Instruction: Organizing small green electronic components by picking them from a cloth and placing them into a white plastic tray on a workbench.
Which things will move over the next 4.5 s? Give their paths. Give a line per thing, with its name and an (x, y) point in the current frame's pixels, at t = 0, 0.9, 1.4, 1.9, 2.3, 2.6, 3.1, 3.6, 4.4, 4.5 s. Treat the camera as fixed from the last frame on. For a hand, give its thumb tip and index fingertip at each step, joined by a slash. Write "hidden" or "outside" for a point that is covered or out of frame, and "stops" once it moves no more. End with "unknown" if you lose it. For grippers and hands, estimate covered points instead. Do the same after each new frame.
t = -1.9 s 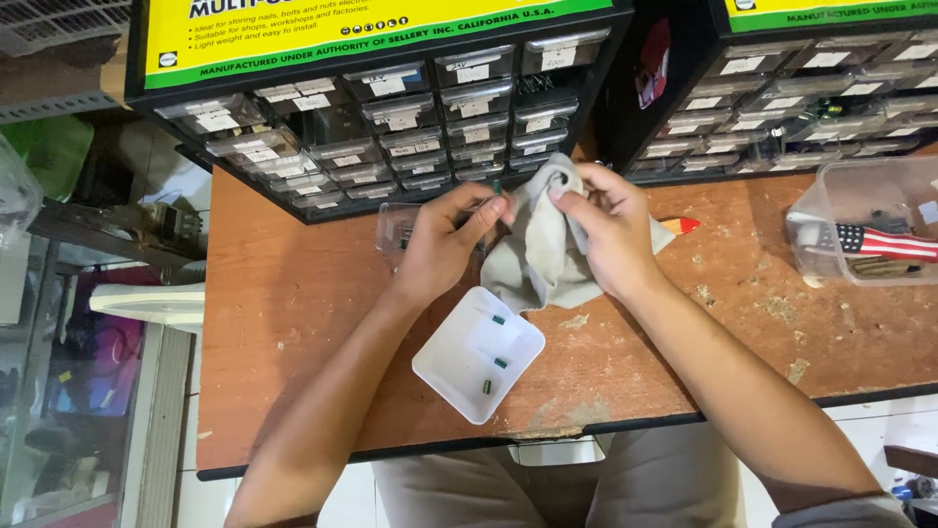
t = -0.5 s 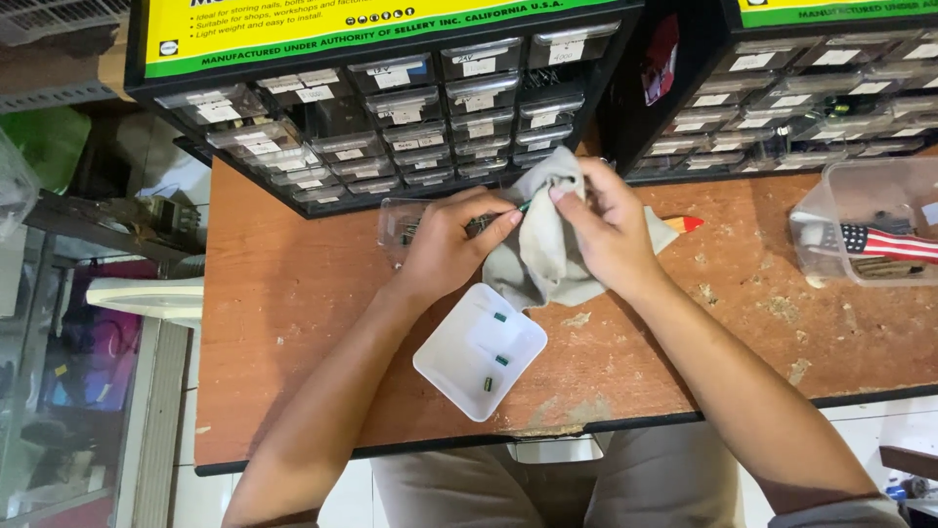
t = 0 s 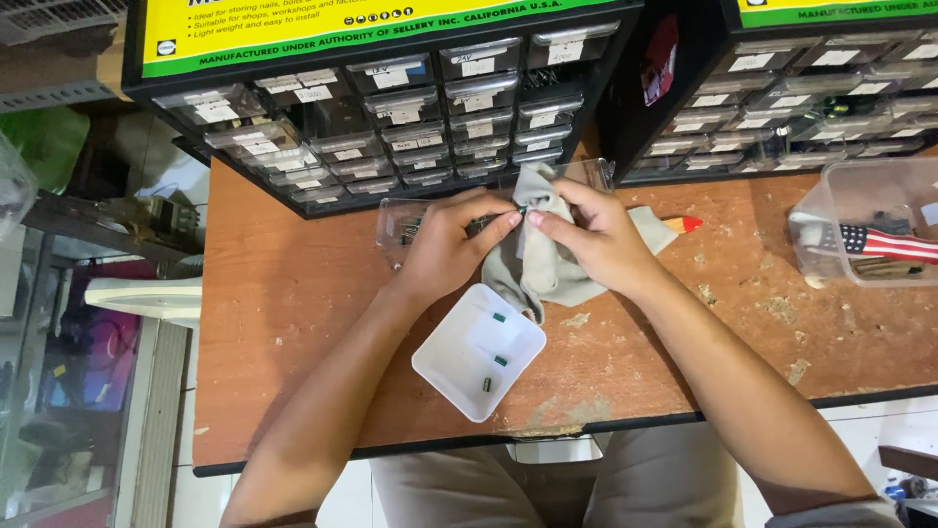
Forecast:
small green capacitor: (522, 211) (523, 212) (531, 231) (523, 213) hidden hidden hidden hidden hidden hidden
left hand: (516, 212)/(525, 212) (515, 216)/(522, 220) (523, 230)/(532, 234) (518, 214)/(523, 218) (514, 217)/(514, 230) (515, 219)/(514, 238) (514, 216)/(517, 226) stops
right hand: (531, 219)/(527, 209) (541, 199)/(539, 219) (552, 188)/(540, 178) (526, 231)/(524, 215) (527, 222)/(527, 215) (528, 217)/(528, 215) (541, 204)/(541, 194) (533, 208)/(530, 200) (531, 208)/(533, 206) (535, 202)/(537, 195)

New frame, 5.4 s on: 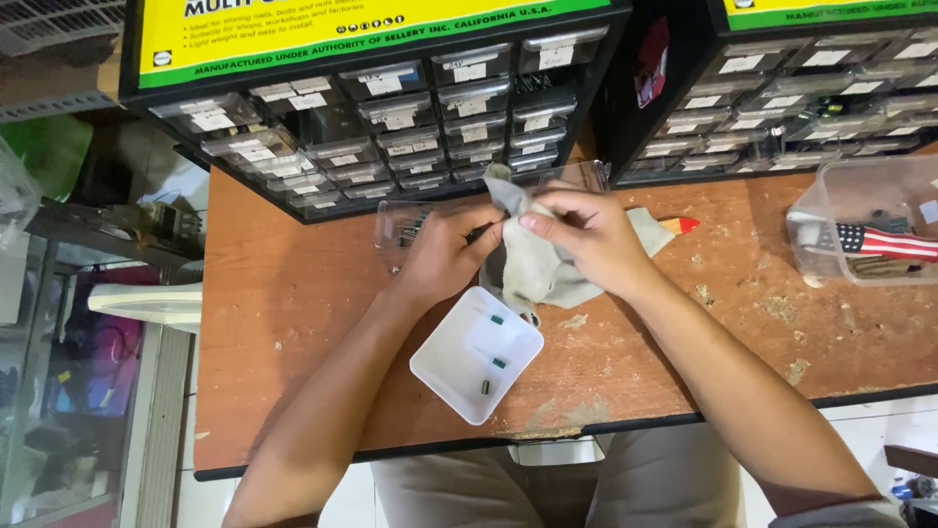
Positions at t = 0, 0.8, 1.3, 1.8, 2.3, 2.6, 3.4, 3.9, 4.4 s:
left hand: (504, 227)/(507, 233) (504, 223)/(504, 239) (499, 220)/(481, 248) (498, 222)/(482, 248) (502, 222)/(496, 244) (507, 220)/(500, 240) (511, 227)/(508, 238) (506, 228)/(497, 246) (509, 211)/(514, 221)
right hand: (518, 223)/(522, 228) (542, 205)/(532, 184) (528, 213)/(522, 202) (525, 219)/(518, 208) (522, 220)/(517, 209) (531, 210)/(527, 203) (536, 215)/(529, 208) (518, 230)/(516, 213) (526, 221)/(524, 207)

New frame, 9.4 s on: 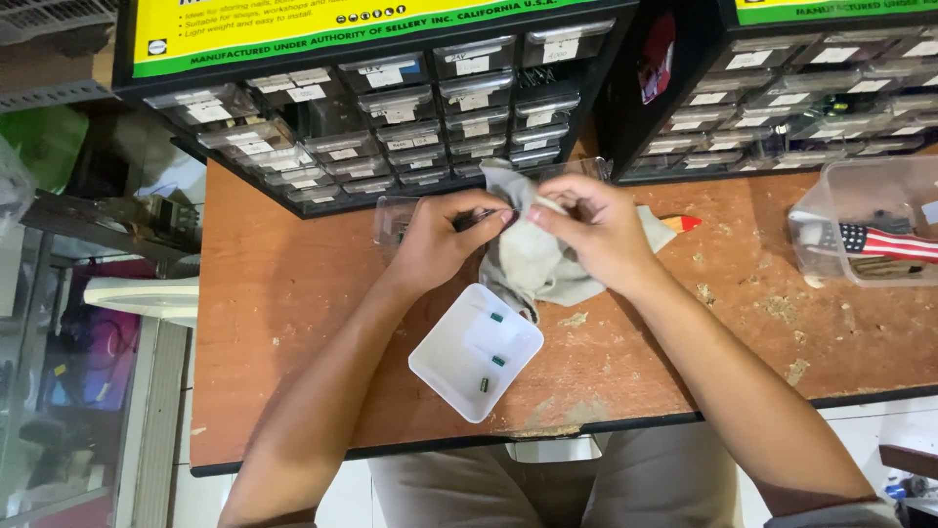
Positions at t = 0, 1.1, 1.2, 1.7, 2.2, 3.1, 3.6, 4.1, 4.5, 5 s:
right hand: (530, 218)/(530, 198) (524, 210)/(526, 185) (520, 211)/(523, 188) (519, 207)/(524, 187) (520, 207)/(517, 206) (521, 233)/(518, 210) (524, 221)/(520, 207) (523, 230)/(517, 209) (535, 238)/(519, 212) (530, 202)/(527, 191)

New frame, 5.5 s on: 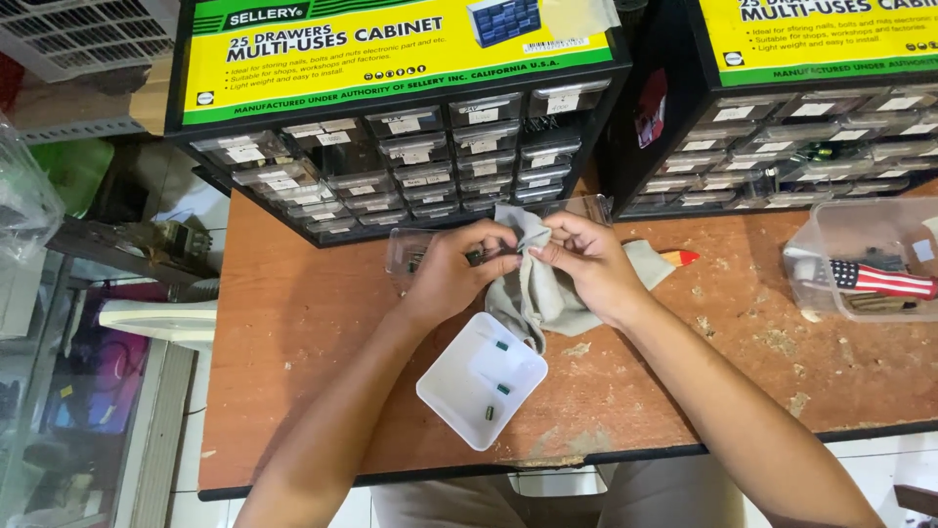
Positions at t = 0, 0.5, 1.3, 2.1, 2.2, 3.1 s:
small green capacitor: (517, 251) (523, 238) (496, 233) hidden hidden hidden
left hand: (516, 260)/(517, 241) (519, 242)/(521, 232) (514, 237)/(516, 230) (533, 256)/(526, 259) (529, 252)/(521, 260) (470, 224)/(472, 225)
right hand: (530, 248)/(526, 240) (529, 246)/(539, 232) (527, 265)/(527, 252) (530, 253)/(520, 245) (519, 274)/(514, 252) (543, 230)/(543, 227)

